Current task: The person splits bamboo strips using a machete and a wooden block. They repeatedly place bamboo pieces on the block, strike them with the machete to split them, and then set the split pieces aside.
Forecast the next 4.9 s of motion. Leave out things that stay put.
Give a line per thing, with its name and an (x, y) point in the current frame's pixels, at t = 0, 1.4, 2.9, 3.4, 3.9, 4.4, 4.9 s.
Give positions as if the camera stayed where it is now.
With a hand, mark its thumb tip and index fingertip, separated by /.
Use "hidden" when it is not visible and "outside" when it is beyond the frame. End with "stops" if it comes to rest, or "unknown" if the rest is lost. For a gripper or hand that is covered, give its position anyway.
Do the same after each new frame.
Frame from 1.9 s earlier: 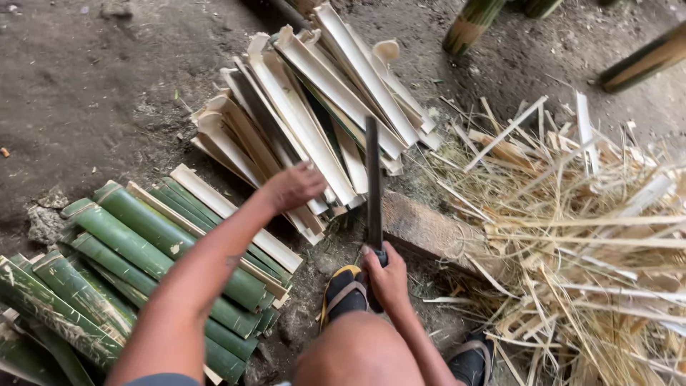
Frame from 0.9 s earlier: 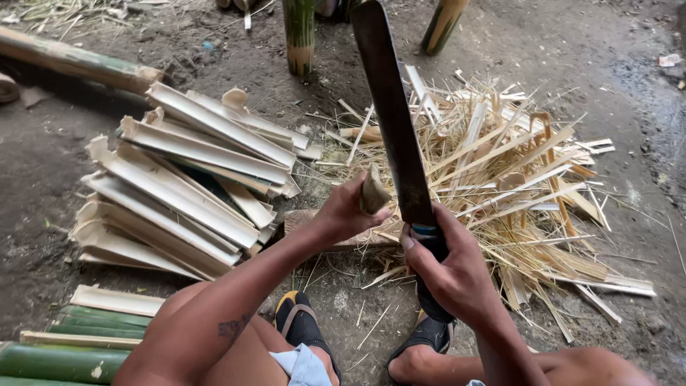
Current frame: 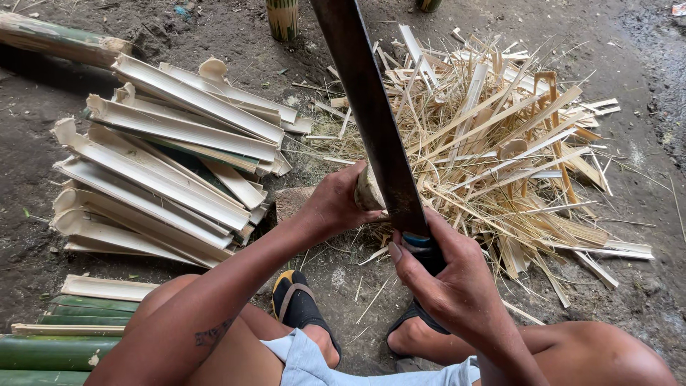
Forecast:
machete with black handle: (379, 134) (382, 115) (373, 59) (378, 108) (328, 128) (323, 153) (328, 180)
split bamboo piece, green outside and pale inside: (367, 193) (374, 174) (335, 103) (375, 111) (356, 94) (375, 117) (315, 103)
left hand: (384, 213)/(377, 178) (380, 191)/(367, 171) unknown
right hand: (394, 252)/(394, 237) (397, 231)/(419, 207) (372, 150)/(398, 119) (416, 179)/(418, 159) (365, 178)/(369, 177) (349, 205)/(354, 192) (329, 212)/(342, 206)

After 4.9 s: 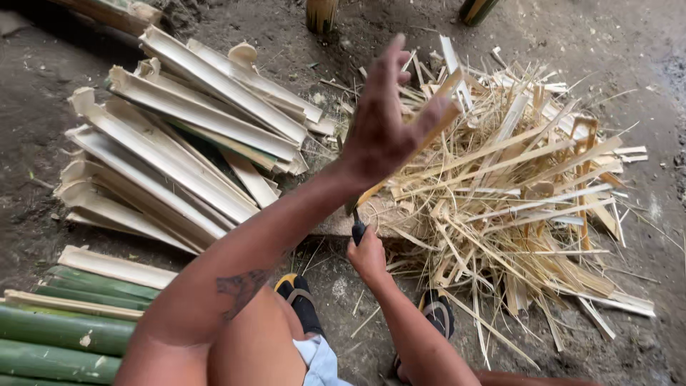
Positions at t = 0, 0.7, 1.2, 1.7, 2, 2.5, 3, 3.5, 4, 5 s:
machete with black handle: (353, 204) (369, 217) (375, 184) (363, 234) (367, 247) (366, 250) (367, 252) (338, 229) (287, 229) (356, 257)
split bamboo piece, green outside and pale inside: (377, 145) (363, 144) (358, 135) (382, 170) (388, 203) (335, 215) (348, 240) (339, 213) (316, 210) (297, 254)
left hand: (440, 107)/(406, 53) (377, 108)/(378, 108) (366, 98)/(367, 98) (401, 111)/(408, 110) (394, 127)/(379, 97) (309, 169)/(296, 193) (345, 216)/(331, 238) (316, 186)/(304, 217) (272, 176)/(262, 210) (249, 234)/(269, 227)
right hand: (350, 240)/(364, 234) (353, 233)/(363, 229) (362, 235)/(370, 232) (366, 281)/(374, 274) (369, 288)/(381, 275) (366, 295)/(375, 285) (358, 299)/(365, 297) (347, 296)/(351, 284) (331, 296)/(340, 286) (355, 290)/(365, 289)

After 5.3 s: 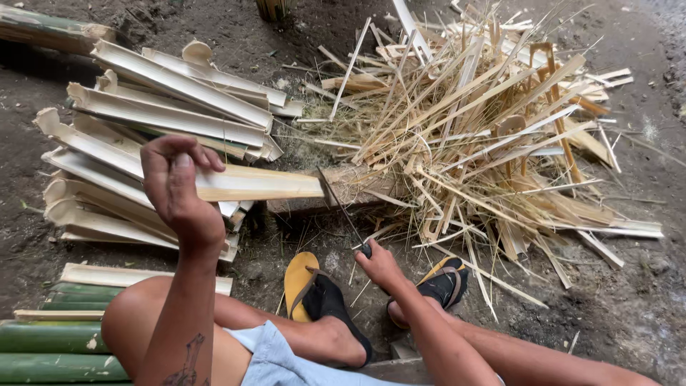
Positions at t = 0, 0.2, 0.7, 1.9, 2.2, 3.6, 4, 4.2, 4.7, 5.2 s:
machete with black handle: (347, 219) (340, 218) (253, 219) (336, 210) (343, 216) (324, 195) (301, 204) (337, 192) (322, 192) (343, 196)
split bamboo piece, green outside and pale inside: (238, 184) (246, 193) (265, 186) (242, 192) (247, 178) (250, 168) (246, 169) (243, 176) (251, 172) (234, 165)
left hand: (184, 156)/(196, 147) (191, 177)/(196, 168) (217, 189)/(203, 183) (178, 185)/(172, 186) (189, 155)/(182, 150) (213, 144)/(216, 167) (190, 137)/(197, 170) (190, 145)/(196, 176) (260, 153)/(243, 174) (196, 135)/(187, 163)
right hand: (358, 254)/(367, 250) (351, 258)/(360, 252) (318, 273)/(326, 261) (334, 241)/(347, 229) (353, 244)/(359, 243) (336, 236)/(343, 233) (324, 246)/(332, 241) (342, 229)/(354, 231) (344, 254)/(353, 254) (357, 235)/(364, 231)

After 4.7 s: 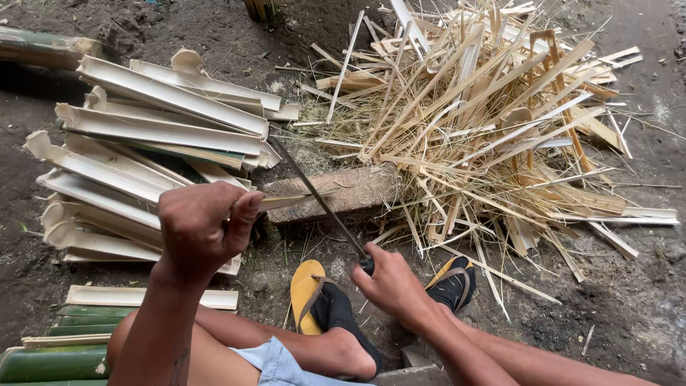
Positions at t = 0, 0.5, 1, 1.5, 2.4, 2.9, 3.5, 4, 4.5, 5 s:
machete with black handle: (327, 209) (348, 203) (359, 231) (276, 202) (331, 197) (310, 198) (356, 209) (380, 194) (328, 212) (320, 213)
split bamboo piece, green outside and pale inside: (252, 206) (233, 193) (262, 207) (265, 188) (269, 176) (272, 163) (278, 164) (280, 159) (262, 187) (243, 180)
left hand: (260, 187)/(243, 207) (191, 167)/(184, 194) (222, 191)/(225, 175) (252, 193)/(235, 184) (246, 169)/(235, 163) (258, 145)/(243, 156) (209, 149)/(226, 138) (307, 179)/(303, 164) (197, 169)/(210, 161) (168, 163)/(183, 163)
right hand: (354, 273)/(363, 272) (365, 243)/(372, 237) (368, 265)/(378, 270) (329, 294)/(333, 283) (354, 257)/(358, 257) (339, 256)/(341, 250) (363, 240)/(368, 244) (386, 240)/(391, 244) (342, 266)/(350, 263) (340, 253)/(345, 252)

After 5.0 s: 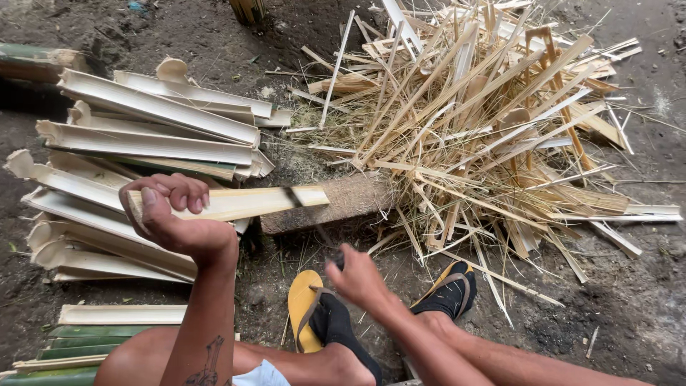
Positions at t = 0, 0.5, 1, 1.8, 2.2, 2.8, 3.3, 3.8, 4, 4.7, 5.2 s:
machete with black handle: (316, 225) (320, 212) (336, 210) (331, 224) (347, 219) (352, 216) (373, 222) (532, 190) (441, 190) (233, 283) (224, 273)
split bamboo piece, green outside and pale inside: (230, 204) (250, 189) (256, 161) (239, 212) (234, 212) (242, 202) (301, 156) (413, 137) (404, 156) (149, 314) (95, 337)
left hand: (148, 192)/(164, 190) (239, 177)/(214, 168) (255, 132)/(215, 125) (206, 193)/(220, 174) (191, 180)/(208, 196) (216, 158)/(226, 172) (330, 170)/(320, 161) (416, 155)/(405, 149) (411, 153)/(387, 134) (186, 307)/(152, 321) (180, 302)/(151, 306)
right hand: (337, 267)/(343, 264) (347, 272)/(352, 272) (352, 258)/(356, 260) (346, 277)/(352, 278) (352, 253)/(361, 255) (362, 258)/(370, 262) (388, 261)/(395, 261) (511, 215)/(508, 225) (434, 218)/(433, 230) (265, 305)/(282, 298) (244, 298)/(260, 293)

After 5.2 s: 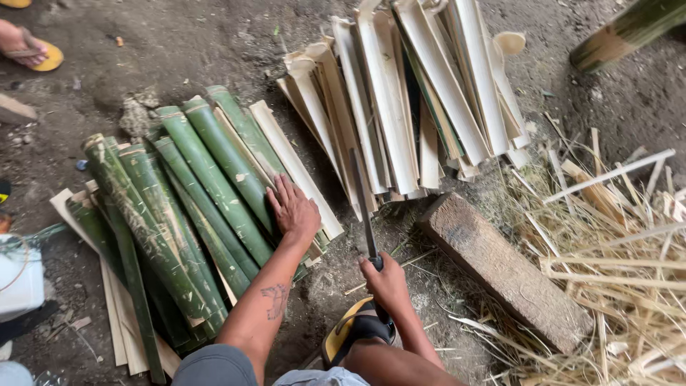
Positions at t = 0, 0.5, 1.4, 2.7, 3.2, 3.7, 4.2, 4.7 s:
machete with black handle: (367, 225) (431, 235) (517, 301) (660, 311) (652, 281) (653, 282) (645, 277) (641, 252)
split bamboo piece with a knobbed end: (388, 99) (388, 99) (550, 213) (525, 235) (540, 261) (546, 264) (542, 263) (536, 255)
left hand: (312, 199)/(295, 179) (392, 187)/(411, 179) (640, 171)/(646, 141) (553, 264)/(544, 251) (545, 283)/(552, 269) (549, 288)/(559, 270) (542, 283)/(552, 267) (534, 268)/(540, 261)
right hand: (361, 260)/(368, 267) (411, 263)/(411, 277) (480, 316)/(490, 322) (551, 362)/(569, 350) (565, 342)/(588, 323) (568, 342)/(594, 321) (562, 338)/(589, 324) (564, 342)/(583, 344)

